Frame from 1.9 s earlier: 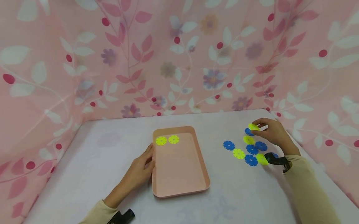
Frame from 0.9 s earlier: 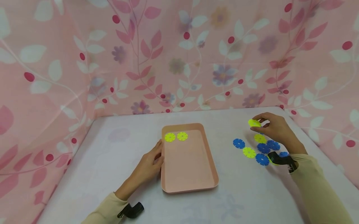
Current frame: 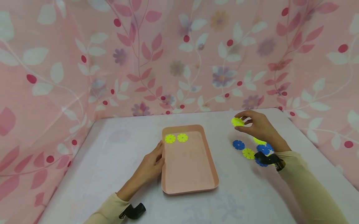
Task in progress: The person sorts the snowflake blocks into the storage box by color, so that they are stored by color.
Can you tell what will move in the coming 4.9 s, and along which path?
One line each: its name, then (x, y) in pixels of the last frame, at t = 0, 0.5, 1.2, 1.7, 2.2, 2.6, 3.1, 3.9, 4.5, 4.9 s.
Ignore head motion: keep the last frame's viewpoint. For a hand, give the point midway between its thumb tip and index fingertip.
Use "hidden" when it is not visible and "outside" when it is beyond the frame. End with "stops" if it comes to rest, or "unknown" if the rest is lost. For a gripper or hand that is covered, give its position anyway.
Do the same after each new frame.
yellow snowflake block: (237, 122) (230, 121) (217, 124) (207, 128) (200, 132) (199, 135) (197, 138) stops
right hand: (236, 124) (228, 123) (215, 126) (205, 130) (198, 134) (197, 136) (194, 138) (207, 132) (227, 127) (244, 124)

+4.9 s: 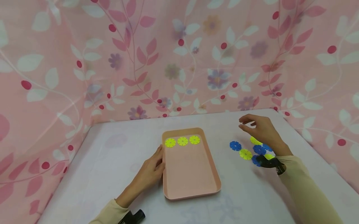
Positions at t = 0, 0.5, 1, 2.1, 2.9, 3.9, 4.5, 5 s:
yellow snowflake block: (256, 141) (256, 141) (256, 141) (255, 139) (253, 136) (245, 131) (238, 130) (234, 128)
right hand: (239, 125) (251, 131) (254, 137) (253, 141) (252, 138) (243, 133) (237, 132) (234, 130)

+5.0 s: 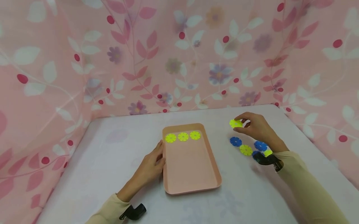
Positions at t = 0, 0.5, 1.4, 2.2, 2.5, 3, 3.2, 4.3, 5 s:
yellow snowflake block: (236, 124) (227, 126) (208, 130) (195, 133) (188, 135) (181, 140) (179, 140) (174, 144) (172, 148)
right hand: (235, 126) (225, 128) (206, 133) (193, 136) (187, 138) (179, 142) (176, 143) (171, 147) (170, 149)

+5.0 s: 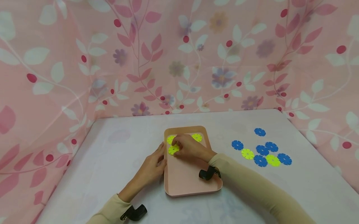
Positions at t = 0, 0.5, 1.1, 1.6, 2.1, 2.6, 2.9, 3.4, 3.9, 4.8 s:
right hand: (172, 151) (173, 151) (176, 144) (189, 136) (207, 130) (228, 126) (235, 128) (243, 137) (245, 147) (244, 155)

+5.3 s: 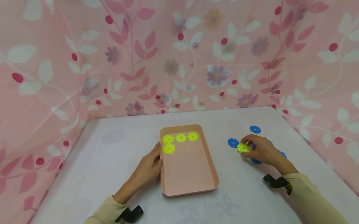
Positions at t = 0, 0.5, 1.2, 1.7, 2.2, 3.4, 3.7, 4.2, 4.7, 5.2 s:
yellow snowflake block: (243, 148) (243, 146) (238, 141) (233, 137) (228, 136) (216, 134) (214, 133) (212, 135) stops
right hand: (241, 150) (241, 147) (237, 143) (231, 140) (227, 138) (213, 136) (212, 136) (209, 137) stops

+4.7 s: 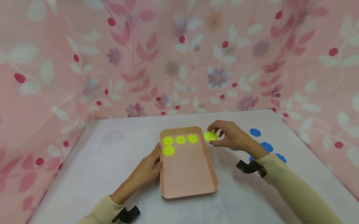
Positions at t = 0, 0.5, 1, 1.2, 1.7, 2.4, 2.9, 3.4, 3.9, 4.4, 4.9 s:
yellow snowflake block: (211, 136) (210, 137) (203, 138) (200, 139) (193, 138) (184, 140) (182, 141) (181, 144) (182, 147) stops
right hand: (208, 138) (208, 138) (200, 141) (198, 141) (190, 140) (182, 142) (179, 144) (179, 146) (179, 150) (179, 151) (181, 148)

